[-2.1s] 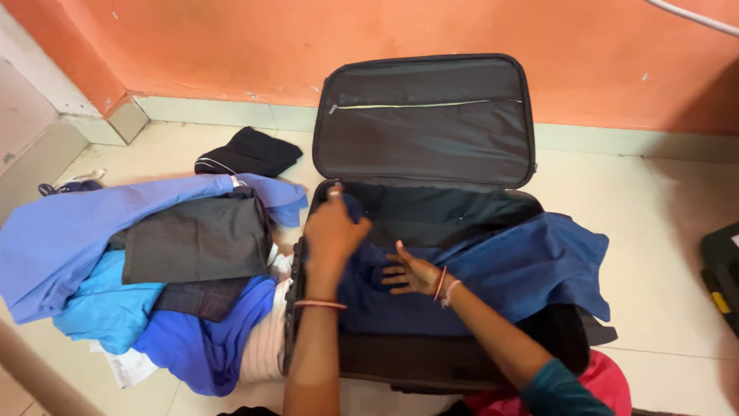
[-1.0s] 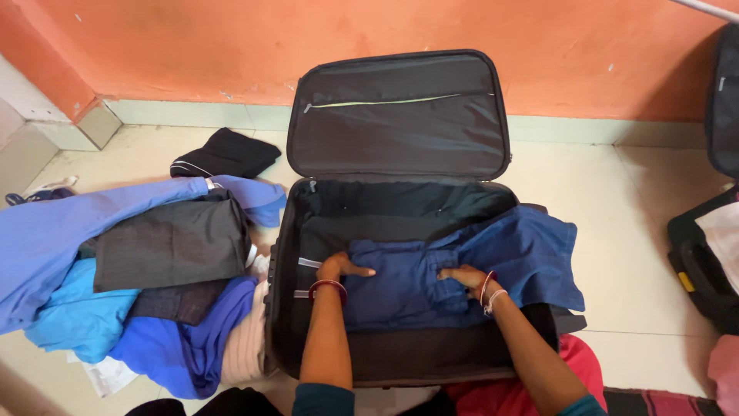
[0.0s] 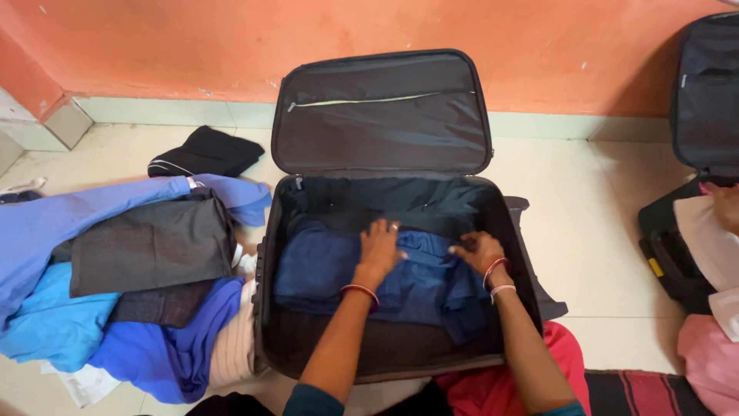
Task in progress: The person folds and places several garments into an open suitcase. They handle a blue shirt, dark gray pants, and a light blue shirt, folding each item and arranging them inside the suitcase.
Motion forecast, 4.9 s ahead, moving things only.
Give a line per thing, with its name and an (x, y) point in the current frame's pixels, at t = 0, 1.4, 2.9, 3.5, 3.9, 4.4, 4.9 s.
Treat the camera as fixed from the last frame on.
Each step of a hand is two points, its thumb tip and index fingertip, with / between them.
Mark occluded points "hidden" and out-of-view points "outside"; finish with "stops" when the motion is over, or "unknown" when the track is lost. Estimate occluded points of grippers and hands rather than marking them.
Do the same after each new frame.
navy blue garment: (398, 277) (353, 277) (357, 275) (352, 276) (414, 248) (436, 258) (441, 255)
left hand: (402, 256)/(392, 220) (316, 221)/(315, 241) (323, 245)/(299, 235) (306, 250)/(289, 234) (363, 237)/(346, 217) (397, 240)/(382, 227) (397, 232)/(386, 219)
right hand: (452, 253)/(466, 238) (353, 210)/(357, 212) (377, 261)/(384, 269) (373, 268)/(381, 264) (442, 239)/(455, 242) (463, 252)/(467, 255) (468, 259)/(470, 255)

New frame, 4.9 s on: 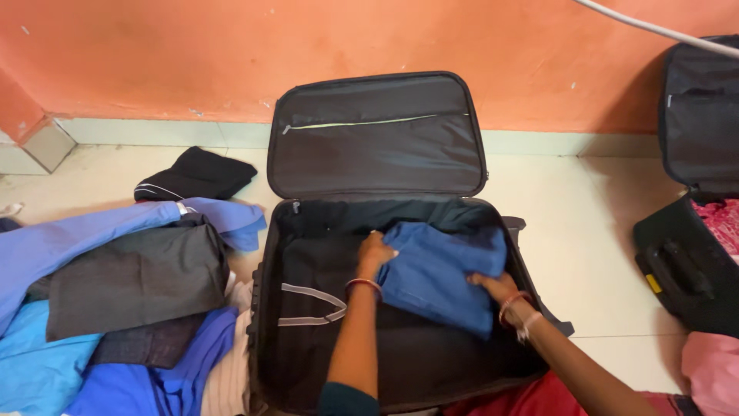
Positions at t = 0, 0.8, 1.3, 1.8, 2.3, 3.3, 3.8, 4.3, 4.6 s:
navy blue garment: (442, 275) (438, 247) (439, 242) (438, 249) (438, 245) (422, 279) stops
dark gray pants: (139, 278) (139, 278) (139, 278) (139, 278) (139, 278) (139, 278) (141, 269) (368, 232) (412, 264)
left hand: (397, 251)/(384, 238) (434, 266)/(427, 237) (434, 266)/(420, 236) (420, 257)/(397, 230) (421, 257)/(396, 231) (274, 256)/(282, 243) (208, 272)/(200, 262) (312, 159)/(323, 182) (384, 285)/(364, 211)
right hand: (470, 279)/(472, 274) (438, 259)/(453, 228) (437, 260)/(452, 230) (438, 256)/(468, 223) (434, 248)/(461, 224) (383, 287)/(392, 260) (368, 282)/(368, 267) (369, 258)/(371, 236) (398, 259)/(392, 254)

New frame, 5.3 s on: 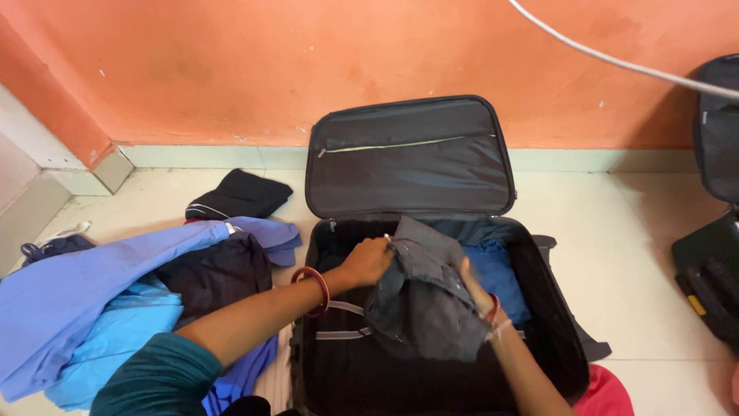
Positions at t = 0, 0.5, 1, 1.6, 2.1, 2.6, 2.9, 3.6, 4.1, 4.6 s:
dark gray pants: (425, 295) (407, 302) (434, 271) (435, 286) (431, 306) (435, 292) (413, 292) (412, 270) (429, 259) (428, 252)
left hand: (398, 248)/(395, 242) (433, 212)/(435, 219) (398, 171)/(394, 172) (402, 238)/(405, 176) (419, 286)/(426, 258) (405, 250)/(433, 241) (426, 234)/(417, 206) (437, 166)/(431, 146) (442, 144)/(433, 125) (468, 148)/(444, 122)
right hand: (444, 268)/(430, 270) (497, 288)/(468, 249) (546, 246)/(528, 241) (473, 243)/(467, 237) (483, 271)/(475, 248) (477, 227)/(501, 218) (447, 253)/(469, 224) (467, 265)/(472, 255) (477, 256)/(495, 248) (408, 271)/(435, 260)

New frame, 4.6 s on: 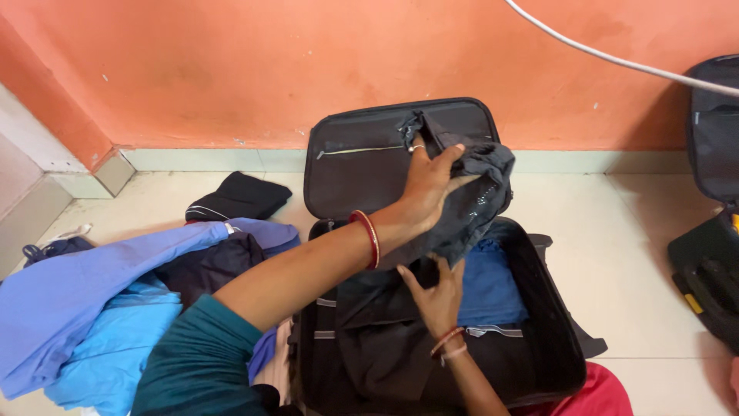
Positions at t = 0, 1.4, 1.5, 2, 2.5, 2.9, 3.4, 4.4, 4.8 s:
dark gray pants: (421, 248) (419, 323) (419, 319) (391, 249) (412, 277) (414, 316) (413, 273) (480, 266) (439, 283)
left hand: (460, 146)/(436, 123) (436, 295)/(441, 267) (431, 290)/(428, 277) (397, 189)/(391, 179) (390, 220)/(386, 182) (426, 275)/(423, 261) (379, 240)/(377, 217) (365, 195)/(354, 166) (410, 253)/(410, 232)
right hand: (404, 269)/(430, 258) (425, 271)/(418, 270) (431, 276)/(427, 274) (465, 303)/(476, 296) (493, 251)/(485, 254) (444, 282)/(438, 275) (498, 316)/(494, 309) (656, 159)/(664, 152) (423, 248)/(425, 219)

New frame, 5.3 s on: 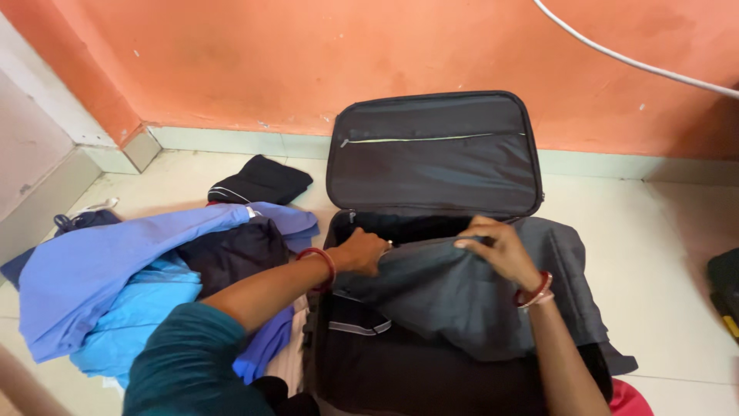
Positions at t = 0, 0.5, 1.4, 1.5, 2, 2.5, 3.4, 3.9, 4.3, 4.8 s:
dark gray pants: (468, 289) (446, 277) (440, 279) (434, 278) (420, 285) (422, 280) (421, 281) (420, 278) (437, 284) (433, 275)
left hand: (374, 273)/(382, 255) (329, 221)/(338, 220) (299, 254)/(291, 245) (289, 258)/(290, 247) (269, 245)/(268, 215) (270, 255)/(268, 213) (269, 256)/(265, 215) (266, 262)/(263, 222) (392, 268)/(399, 240) (481, 332)/(490, 307)
right hand: (459, 246)/(459, 240) (476, 230)/(472, 235) (489, 339)/(454, 318) (483, 341)/(457, 320) (458, 313)/(464, 307) (432, 296)/(440, 307) (411, 303)/(405, 293) (378, 300)/(378, 287) (476, 300)/(475, 287) (628, 346)/(611, 316)

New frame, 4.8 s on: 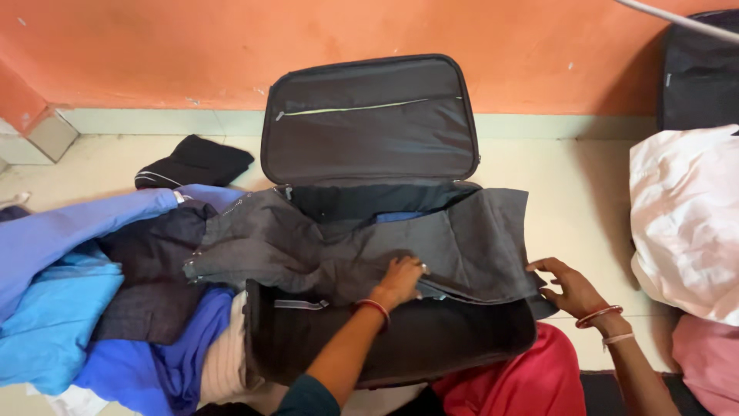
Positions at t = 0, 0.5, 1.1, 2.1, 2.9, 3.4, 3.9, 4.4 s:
dark gray pants: (369, 248) (366, 252) (363, 249) (363, 250) (368, 256) (325, 257) stops
left hand: (419, 299)/(426, 274) (408, 290)/(406, 278) (401, 281)/(400, 270) (385, 277)/(372, 265) (393, 261)/(389, 251) (371, 268)/(349, 259) (374, 255)/(370, 238) (388, 265)/(388, 257)
right hand: (544, 296)/(530, 271) (534, 304)/(526, 284) (533, 296)/(527, 276) (522, 235)/(508, 248) (521, 223)/(518, 207) (417, 239)/(432, 228) (398, 247)/(407, 227) (395, 249)/(391, 253)

